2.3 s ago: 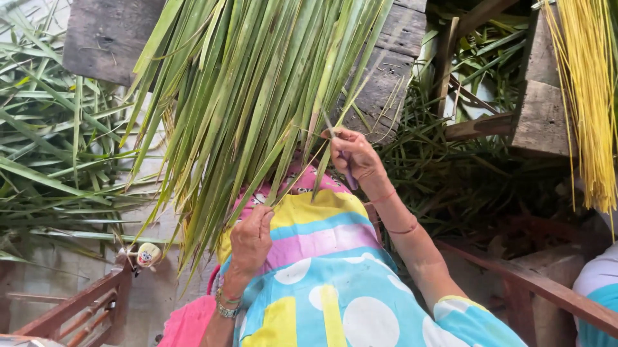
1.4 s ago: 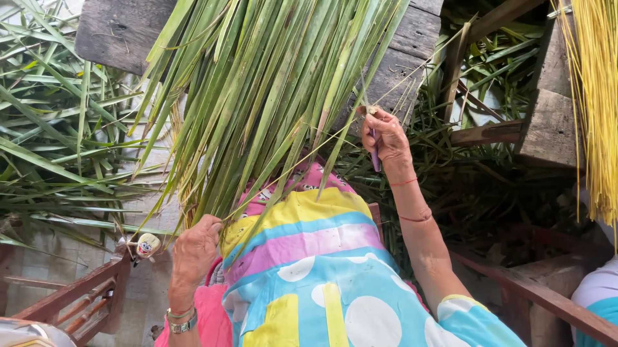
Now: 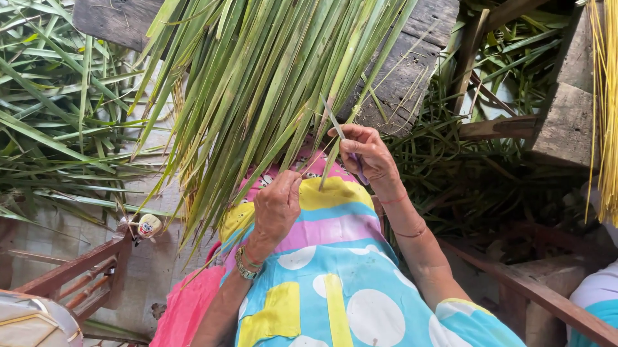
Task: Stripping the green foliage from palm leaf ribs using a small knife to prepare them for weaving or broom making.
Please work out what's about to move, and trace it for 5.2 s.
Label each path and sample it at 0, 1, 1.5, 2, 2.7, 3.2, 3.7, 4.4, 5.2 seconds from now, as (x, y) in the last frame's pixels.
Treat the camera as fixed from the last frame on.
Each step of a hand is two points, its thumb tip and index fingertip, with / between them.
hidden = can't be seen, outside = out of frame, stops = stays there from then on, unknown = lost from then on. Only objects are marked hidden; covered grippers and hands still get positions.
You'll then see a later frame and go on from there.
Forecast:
small knife with purple handle: (344, 140) (376, 123) (323, 161) (354, 142) (378, 118) (408, 93) (415, 95) (334, 150) (330, 150)
thin yellow-green palm rib: (317, 157) (293, 178) (311, 163) (306, 171) (282, 186) (257, 204) (117, 182) (189, 194) (272, 210)
left hand: (296, 176)/(302, 182) (267, 205)/(271, 205) (290, 179)/(297, 182) (288, 190)/(288, 194) (260, 212)/(263, 215) (225, 222)/(231, 228) (132, 208)/(136, 207) (218, 176)/(220, 175) (312, 164)/(317, 169)
right hand: (343, 143)/(336, 133) (375, 109)/(366, 98) (324, 164)/(318, 151) (350, 138)/(342, 125) (384, 105)/(373, 95) (413, 85)/(403, 76) (419, 70)/(413, 58) (329, 145)/(318, 125) (330, 156)/(328, 148)

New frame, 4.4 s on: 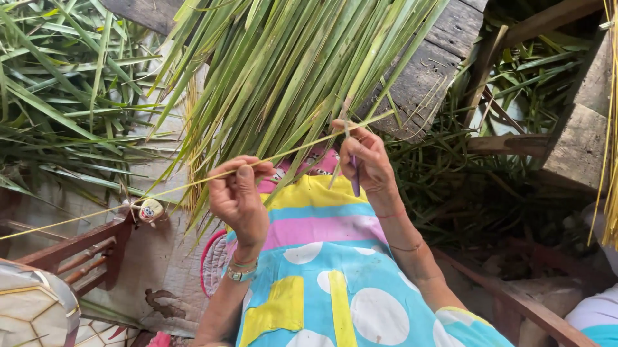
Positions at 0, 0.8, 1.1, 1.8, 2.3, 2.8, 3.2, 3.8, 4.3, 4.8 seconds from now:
small knife with purple handle: (351, 150) (346, 150) (360, 144) (391, 133) (361, 155) (371, 155) (390, 146) (456, 127) (426, 140) (420, 133)
thin yellow-green palm rib: (208, 179) (284, 204) (287, 202) (285, 219) (296, 201) (296, 208) (295, 212) (277, 210) (119, 156) (72, 185)
left hand: (240, 164)/(242, 163) (328, 163)/(331, 167) (327, 167)/(333, 172) (338, 172)/(338, 179) (346, 161)/(347, 165) (344, 172)/(346, 177) (341, 180)/(343, 188) (310, 180)/(311, 189) (122, 167)/(125, 156) (77, 183)/(85, 183)
right hand: (347, 144)/(337, 124) (346, 156)/(344, 148) (358, 148)/(354, 140) (395, 126)/(392, 115) (363, 161)/(362, 142) (369, 160)/(363, 151) (389, 147)/(383, 140) (461, 116)/(455, 116) (427, 124)/(424, 121) (420, 118)/(417, 116)

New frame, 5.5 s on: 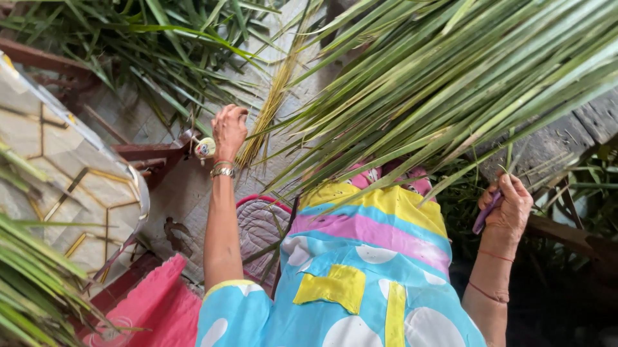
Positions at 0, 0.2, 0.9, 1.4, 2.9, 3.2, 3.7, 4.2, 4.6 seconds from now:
small knife with purple handle: (500, 190) (499, 183) (479, 170) (492, 180) outside (588, 199) (444, 199) (426, 198) (425, 198)
long palm leaf with its rib: hidden hidden hidden (454, 136) (588, 235) outside (524, 102) (527, 108) (523, 109)
left hand: (242, 117)/(249, 112) (261, 113)/(263, 106) (435, 172)/(422, 161) (414, 147)/(411, 146) (472, 161)/(478, 155) (419, 158)/(419, 155) (403, 154)/(410, 154) (404, 158)/(406, 156) (402, 157)/(403, 157)
right hand: (508, 176)/(504, 173) (501, 174)/(498, 171) (480, 164)/(478, 162) (502, 174)/(490, 172) outside (614, 199)/(600, 193) (434, 203)/(438, 194) (416, 200)/(421, 192) (415, 199)/(419, 194)

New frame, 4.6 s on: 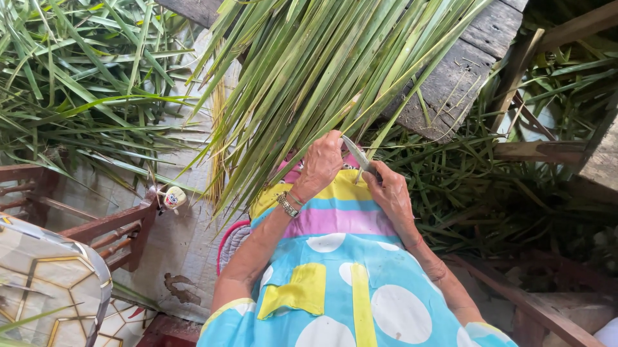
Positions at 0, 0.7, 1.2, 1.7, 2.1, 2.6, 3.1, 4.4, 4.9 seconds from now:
small knife with purple handle: (372, 171) (371, 171) (371, 162) (379, 149) (386, 137) (410, 111) (432, 94) (451, 101) (510, 96)
long palm leaf with its rib: (425, 58) (421, 59) (421, 61) (421, 60) (424, 61) (422, 67) (412, 83) (372, 133) (360, 129)
left hand: (338, 140)/(342, 139) (340, 142)/(339, 144) (343, 142)/(343, 142) (337, 138)/(339, 135) (340, 144)/(343, 139) (324, 159)/(331, 156) (293, 177)/(300, 177) (330, 158)/(328, 164) (280, 169)/(278, 177)
right hand: (363, 174)/(366, 169) (360, 173)/(363, 171) (360, 162)/(365, 153) (367, 147)/(364, 132) (377, 134)/(375, 117) (399, 107)/(399, 89) (424, 87)/(425, 72) (447, 95)/(451, 80) (511, 84)/(516, 73)

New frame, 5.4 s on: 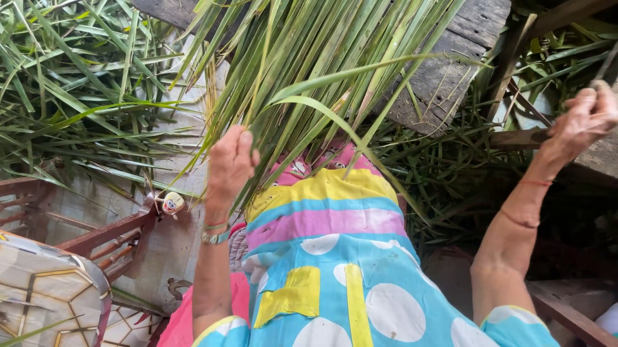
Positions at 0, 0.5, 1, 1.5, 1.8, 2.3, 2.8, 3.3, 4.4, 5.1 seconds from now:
small knife with purple handle: (591, 94) (343, 145) (369, 136) (397, 138) (410, 163) (556, 195) (445, 154) (389, 153) (354, 158) (353, 162)
long palm leaf with its rib: (251, 111) (342, 46) (343, 99) (348, 118) (343, 112) (360, 87) (385, 93) (439, 78) (410, 76) (400, 82)
green strip of palm foliage: (290, 94) (349, 62) (381, 62) (422, 82) (437, 108) (550, 169) (471, 119) hidden hidden hidden
left hand: (251, 134)/(257, 141) (342, 48)/(353, 52) (339, 106)/(344, 104) (342, 139)/(345, 140) (344, 128)/(346, 130) (338, 129)/(340, 129) (350, 146)/(354, 143) (353, 157)/(356, 156) (347, 150)/(343, 158) (343, 159)/(340, 169)
right hand: (586, 93)/(595, 80) (325, 148)/(331, 153) (350, 135)/(348, 134) (383, 129)/(383, 141) (391, 156)/(393, 177) (539, 173)/(546, 184) (443, 148)/(446, 132) (385, 142)/(379, 124) (355, 162)/(349, 143) (352, 166)/(350, 147)

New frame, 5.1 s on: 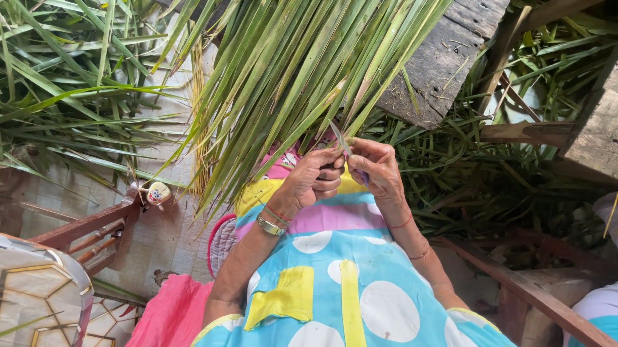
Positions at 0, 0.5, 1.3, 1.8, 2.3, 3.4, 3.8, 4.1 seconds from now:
small knife with purple handle: (350, 155) (380, 134) (349, 140) (355, 140) (362, 138) (379, 139) (372, 141) (379, 144)
long palm leaf with its rib: (401, 72) (396, 83) (384, 84) (371, 99) (346, 130) (315, 160) (323, 162) (328, 160)
left hand: (339, 152)/(336, 162) (328, 167)/(323, 178) (328, 139)/(334, 146) (304, 167)/(307, 171) (311, 162)/(311, 160) (289, 184)/(289, 187) (352, 153)/(349, 153) (349, 149)/(350, 152)
right hand: (348, 159)/(347, 139) (377, 121)/(375, 107) (349, 140)/(348, 122) (352, 138)/(350, 121) (362, 129)/(360, 115) (381, 123)/(377, 112) (372, 133)/(370, 120) (380, 134)/(377, 120)

